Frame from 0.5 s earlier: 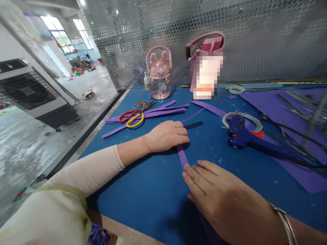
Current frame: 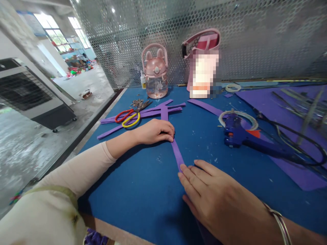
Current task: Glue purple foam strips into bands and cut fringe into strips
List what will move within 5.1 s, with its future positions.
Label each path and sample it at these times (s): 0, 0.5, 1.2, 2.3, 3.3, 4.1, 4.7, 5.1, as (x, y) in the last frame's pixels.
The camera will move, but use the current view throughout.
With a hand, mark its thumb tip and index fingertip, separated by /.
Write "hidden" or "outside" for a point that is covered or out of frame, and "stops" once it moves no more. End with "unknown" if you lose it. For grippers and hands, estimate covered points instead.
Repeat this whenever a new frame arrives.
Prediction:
long purple foam strip: (178, 157) (179, 157) (187, 175) (184, 174) (182, 178) (182, 177) (183, 183) (180, 170)
blue hot glue gun: (243, 136) (243, 136) (243, 136) (248, 147) (217, 155) (214, 152) (214, 150) (210, 146)
left hand: (174, 139)/(172, 143) (176, 138)/(174, 138) (177, 148)/(184, 138) (203, 201)/(185, 134) (195, 199)/(185, 135) (195, 207)/(177, 161) (191, 177)/(178, 160) (194, 180)/(175, 159)
right hand: (181, 187)/(176, 174) (184, 195)/(176, 178) (215, 149)/(203, 140) (263, 157)/(265, 166) (224, 160)/(221, 161) (219, 156)/(213, 153) (218, 155)/(213, 153) (215, 150)/(212, 149)

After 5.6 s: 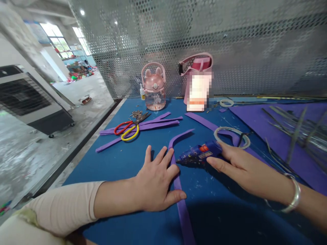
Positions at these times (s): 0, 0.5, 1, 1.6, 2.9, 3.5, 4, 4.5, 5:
long purple foam strip: (177, 184) (177, 186) (177, 180) (179, 194) (177, 187) (178, 190) (179, 201) (178, 198) (177, 196)
blue hot glue gun: (200, 154) (202, 152) (204, 151) (215, 188) (204, 168) (204, 168) (207, 180) (198, 166) (233, 134)
left hand: (192, 199)/(178, 174) (181, 178)/(175, 163) (186, 186)/(177, 159) outside/(197, 229) (192, 230)/(177, 197) (188, 228)/(174, 196) (187, 212)/(173, 192) (187, 211)/(173, 183) (188, 209)/(172, 173)
right hand: (205, 158)/(201, 155) (204, 155)/(203, 157) (203, 155)/(200, 154) (205, 166)/(206, 164) (202, 166)/(201, 164) (202, 164)/(202, 163) (201, 165)/(203, 165) (195, 155)/(196, 154) (231, 135)/(230, 119)

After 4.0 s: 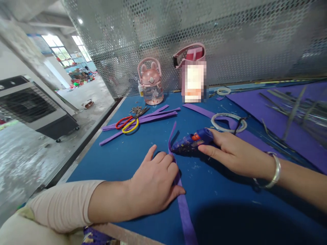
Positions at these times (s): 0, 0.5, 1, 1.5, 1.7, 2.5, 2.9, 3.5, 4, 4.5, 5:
long purple foam strip: (178, 181) (177, 179) (177, 177) (180, 183) (182, 187) (191, 174) (189, 176) (187, 175) (185, 173) (185, 173) (185, 170)
blue hot glue gun: (193, 142) (187, 135) (225, 113) (233, 126) stops
left hand: (186, 189)/(173, 173) (186, 188)/(172, 167) (187, 186)/(172, 158) (183, 170)/(168, 154) (184, 166)/(177, 168) (178, 175)/(178, 160) (186, 177)/(180, 169) (179, 161)/(179, 160) (176, 156)/(175, 156) (173, 151)/(172, 150) (180, 160)/(181, 159)
right hand: (196, 145)/(199, 146) (191, 137)/(193, 138) (226, 119)/(225, 104) (208, 137)/(217, 141) (180, 163)/(202, 175) (187, 171)/(207, 194) (184, 176)/(207, 201) (184, 178)/(200, 199) (183, 179)/(203, 198) (182, 178)/(201, 197) (181, 175)/(197, 193)

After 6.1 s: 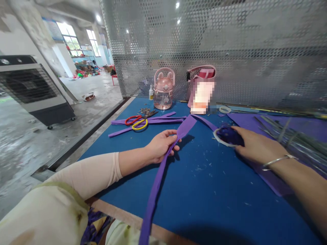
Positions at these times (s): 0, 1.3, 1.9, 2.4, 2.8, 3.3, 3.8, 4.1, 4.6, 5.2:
long purple foam strip: (162, 167) (147, 171) (149, 174) (150, 177) (153, 175) (153, 174) (153, 173) (153, 173) (154, 173) (152, 176)
blue hot glue gun: (230, 135) hidden (206, 147) (206, 147) (203, 148) (198, 148) (195, 149) (194, 149) (193, 148) (194, 145)
left hand: (178, 135)/(178, 133) (158, 158)/(163, 150) (158, 156)/(167, 152) (168, 162)/(167, 151) (162, 156)/(169, 149) (166, 157)/(168, 150) (165, 155)/(168, 151) (165, 155)/(169, 151) (166, 155)/(169, 150) (168, 154)/(164, 157)

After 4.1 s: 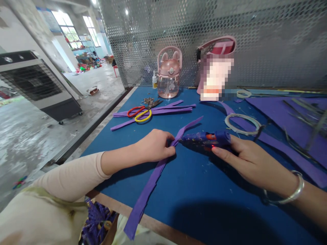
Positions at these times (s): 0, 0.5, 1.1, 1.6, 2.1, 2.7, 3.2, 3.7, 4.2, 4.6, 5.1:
long purple foam strip: (159, 167) (160, 168) (158, 171) (154, 165) (181, 158) (214, 155) (213, 162) (217, 176) (214, 177) (212, 168) (208, 173)
blue hot glue gun: (205, 141) (205, 140) (205, 137) (266, 109) (247, 125) stops
left hand: (172, 148)/(176, 144) (172, 149)/(176, 142) (175, 148)/(171, 150) (178, 142)/(177, 143) (193, 127)/(188, 129) (218, 141)/(205, 142) (216, 159)/(206, 148) (187, 159)/(191, 156) (179, 155)/(185, 151) (212, 173)/(204, 166) (223, 171)/(202, 167)
right hand: (212, 148)/(210, 149) (212, 144)/(213, 149) (211, 142)/(213, 147) (269, 119)/(257, 122) (238, 130)/(241, 122) (207, 157)/(220, 175) (210, 165)/(221, 178) (217, 178)/(232, 192) (217, 178)/(231, 195) (212, 171)/(226, 189) (204, 176)/(212, 190)

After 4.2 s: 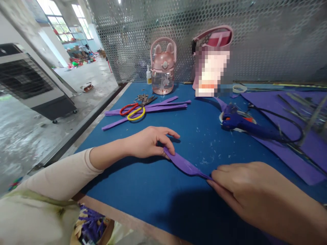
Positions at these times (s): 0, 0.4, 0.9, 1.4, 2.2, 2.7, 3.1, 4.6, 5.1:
long purple foam strip: (207, 177) (205, 169) (200, 175) (199, 170) (204, 171) (166, 163) (185, 156) (184, 151) (184, 151)
blue hot glue gun: (242, 122) (242, 122) (242, 122) (242, 122) (242, 122) (242, 122) (242, 122) (250, 143) hidden
left hand: (172, 155)/(177, 150) (204, 175)/(197, 167) (215, 175)/(194, 168) (210, 165)/(191, 155) (217, 190)/(206, 167) (157, 155)/(142, 162) (185, 167)/(183, 146) (179, 155)/(185, 146) (179, 155)/(187, 145)
right hand: (210, 178)/(224, 194) (204, 172)/(218, 190) (196, 178)/(204, 191) (197, 175)/(205, 191) (204, 145)/(211, 160) (214, 141)/(214, 143) (212, 154)/(202, 144) (253, 155)/(242, 147) unknown

